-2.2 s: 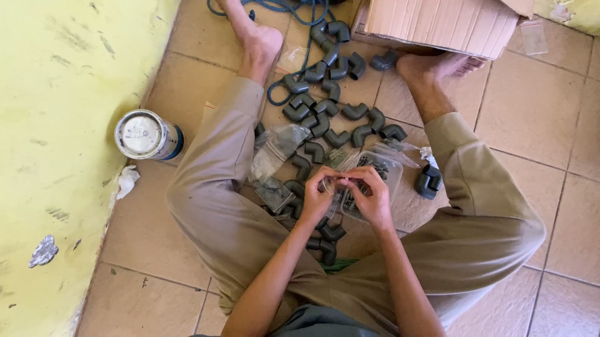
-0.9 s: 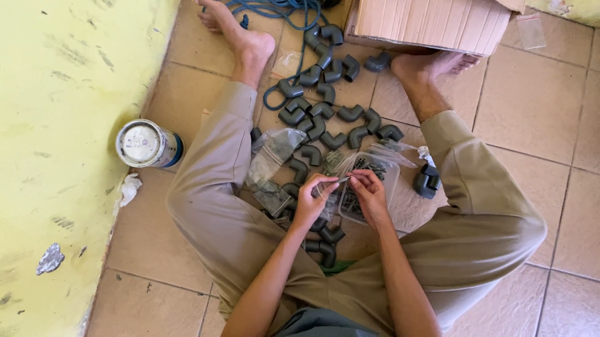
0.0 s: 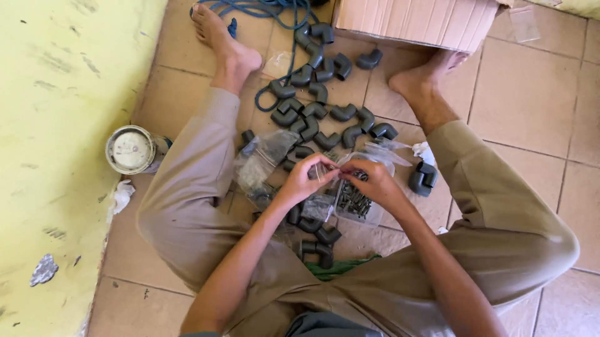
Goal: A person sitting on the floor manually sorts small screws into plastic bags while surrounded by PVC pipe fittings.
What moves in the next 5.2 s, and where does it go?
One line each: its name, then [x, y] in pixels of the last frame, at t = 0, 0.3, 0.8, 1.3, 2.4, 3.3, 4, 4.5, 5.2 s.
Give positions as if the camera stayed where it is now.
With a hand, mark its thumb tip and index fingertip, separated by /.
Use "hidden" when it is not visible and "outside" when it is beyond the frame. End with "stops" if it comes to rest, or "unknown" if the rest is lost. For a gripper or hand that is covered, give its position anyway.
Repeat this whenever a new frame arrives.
small clear zip bag of screws: [321, 174] [318, 177] [318, 177] [318, 175] [319, 175] [322, 183] [328, 183] [324, 186] [323, 185]
left hand: [238, 9]/[193, 8] [235, 7]/[214, 21] [230, 2]/[216, 19] [220, 1]/[216, 16] [251, 23]/[204, 3] [255, 10]/[199, 1] [239, 18]/[215, 16] [250, 34]/[211, 8] [257, 27]/[205, 4]
right hand: [344, 178]/[342, 171] [348, 167]/[345, 166] [345, 167]/[345, 173] [341, 170]/[339, 167] [344, 167]/[344, 163] [341, 181]/[341, 168] [347, 174]/[345, 166] [334, 185]/[332, 173] [331, 189]/[327, 181]

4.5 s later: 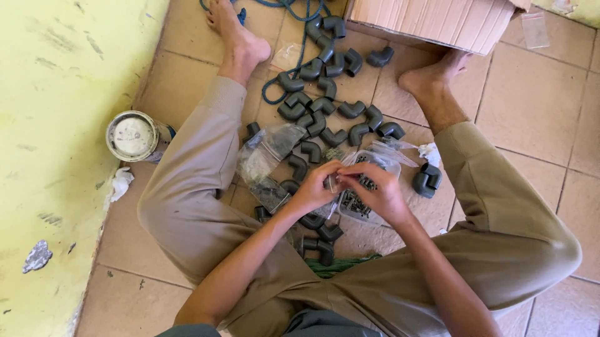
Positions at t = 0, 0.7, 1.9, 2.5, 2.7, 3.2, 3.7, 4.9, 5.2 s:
small clear zip bag of screws: [333, 183] [332, 182] [333, 178] [335, 176] [337, 173] [349, 163] [342, 167] [340, 175] [338, 177]
left hand: [266, 22]/outside [273, 14]/outside [268, 1]/outside outside [267, 20]/outside [290, 56]/[253, 29] [313, 125]/[304, 105] [332, 173]/[330, 169] [331, 167]/[329, 171]
right hand: [345, 183]/[344, 171] [341, 187]/[338, 179] [348, 184]/[349, 174] [335, 193]/[334, 184] [347, 179]/[347, 174] [365, 160]/[366, 155] [351, 169]/[354, 152] [353, 175]/[354, 156] [348, 176]/[350, 163]

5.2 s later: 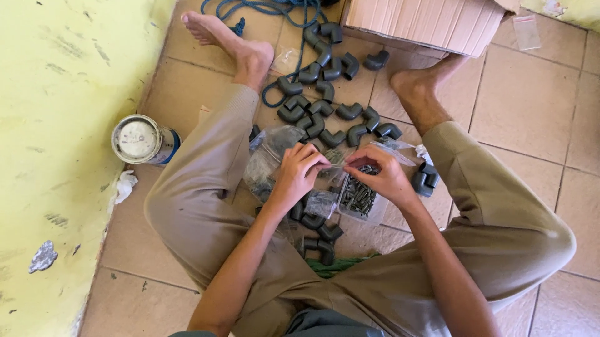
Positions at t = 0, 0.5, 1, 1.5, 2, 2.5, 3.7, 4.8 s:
small clear zip bag of screws: [336, 172] [336, 174] [336, 176] [336, 176] [335, 176] [338, 175] [277, 143] [275, 145]
small clear zip bag of screws: [271, 190] [271, 190] [271, 190] [271, 190] [271, 190] [271, 190] [271, 190] [313, 193]
left hand: [329, 163]/[327, 166] [329, 167]/[326, 172] [334, 173]/[332, 174] [335, 174]/[334, 173] [335, 175]/[325, 177] [341, 183]/[332, 185] [287, 150]/[283, 158] [311, 191]/[304, 190]
right hand: [345, 171]/[347, 159] [347, 174]/[350, 167] [344, 175]/[344, 170] [342, 182]/[341, 170] [341, 181]/[348, 179] [348, 175]/[363, 193] [331, 177]/[332, 175] [323, 200]/[326, 195]

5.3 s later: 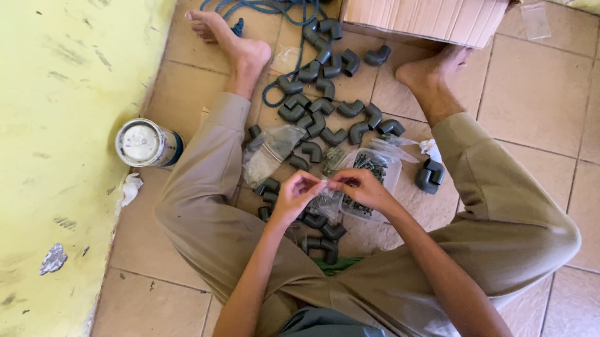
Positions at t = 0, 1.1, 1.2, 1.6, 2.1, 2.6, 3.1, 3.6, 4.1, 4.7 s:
left hand: [327, 186]/[320, 181] [322, 191]/[327, 177] [326, 191]/[333, 184] [322, 194]/[333, 186] [328, 197]/[336, 184] [334, 193]/[325, 189] [332, 196]/[328, 193] [332, 197]/[329, 194] [338, 199]/[331, 191] [333, 210]/[339, 196]
right hand: [332, 185]/[333, 188] [337, 184]/[323, 170] [327, 191]/[314, 172] [336, 184]/[319, 165] [337, 192]/[324, 171] [361, 190]/[355, 166] [368, 179]/[365, 171] [357, 191]/[356, 184] [338, 195]/[337, 187] [345, 193]/[353, 159]

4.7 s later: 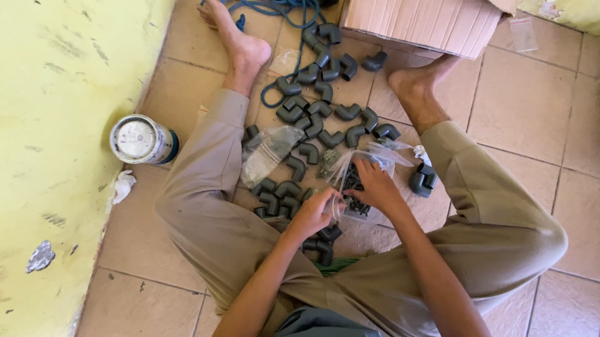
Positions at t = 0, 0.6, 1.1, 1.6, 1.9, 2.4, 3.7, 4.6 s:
right hand: [345, 194]/[353, 161] [364, 184]/[363, 178] [347, 199]/[352, 168] [371, 183]/[367, 172] [361, 215]/[351, 216] [366, 193]/[354, 178] [354, 183]/[351, 175] [356, 183]/[356, 176]

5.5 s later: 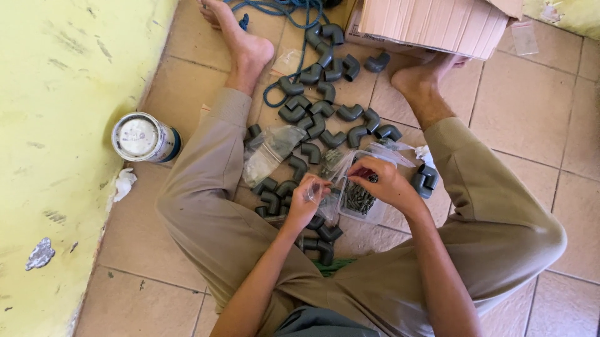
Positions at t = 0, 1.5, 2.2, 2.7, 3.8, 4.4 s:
pinch of small dark screws: [349, 175] [329, 184] [327, 187] [325, 184] [327, 188] hidden
right hand: [352, 181]/[352, 175] [340, 186]/[337, 183] [334, 186]/[339, 184] [331, 185]/[337, 186] [342, 185]/[336, 186] [329, 193]/[343, 187]

